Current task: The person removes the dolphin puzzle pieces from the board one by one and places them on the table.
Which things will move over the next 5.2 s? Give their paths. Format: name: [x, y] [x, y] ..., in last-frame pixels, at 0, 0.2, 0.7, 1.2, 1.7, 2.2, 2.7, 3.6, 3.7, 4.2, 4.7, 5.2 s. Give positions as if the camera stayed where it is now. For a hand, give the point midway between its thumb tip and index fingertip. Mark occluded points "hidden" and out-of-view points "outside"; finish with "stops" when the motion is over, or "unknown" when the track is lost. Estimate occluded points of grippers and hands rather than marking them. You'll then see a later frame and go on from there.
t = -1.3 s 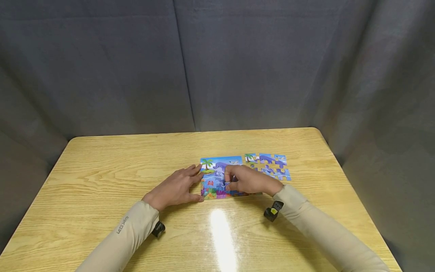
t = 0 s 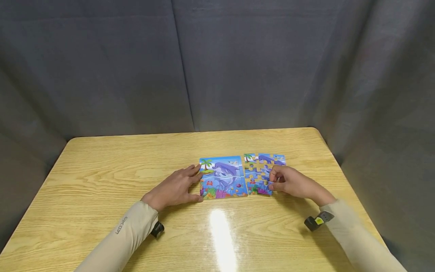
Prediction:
blue corner puzzle piece: [241, 189] [241, 189] [241, 189] [241, 189] [241, 189] [239, 189] [236, 189] [266, 182] [279, 184] [289, 190] stops
right hand: [268, 182] [274, 183] [272, 182] [266, 178] [245, 177] [238, 185] [238, 181] [269, 174] [280, 176] [291, 182] stops

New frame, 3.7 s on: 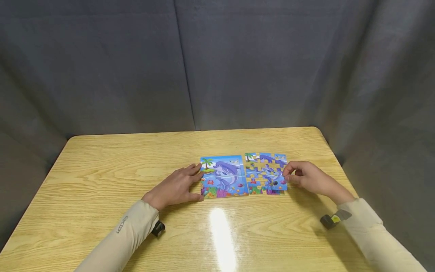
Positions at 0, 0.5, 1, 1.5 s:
blue corner puzzle piece: [280, 184] [290, 190] stops
right hand: [282, 175] [292, 182] stops

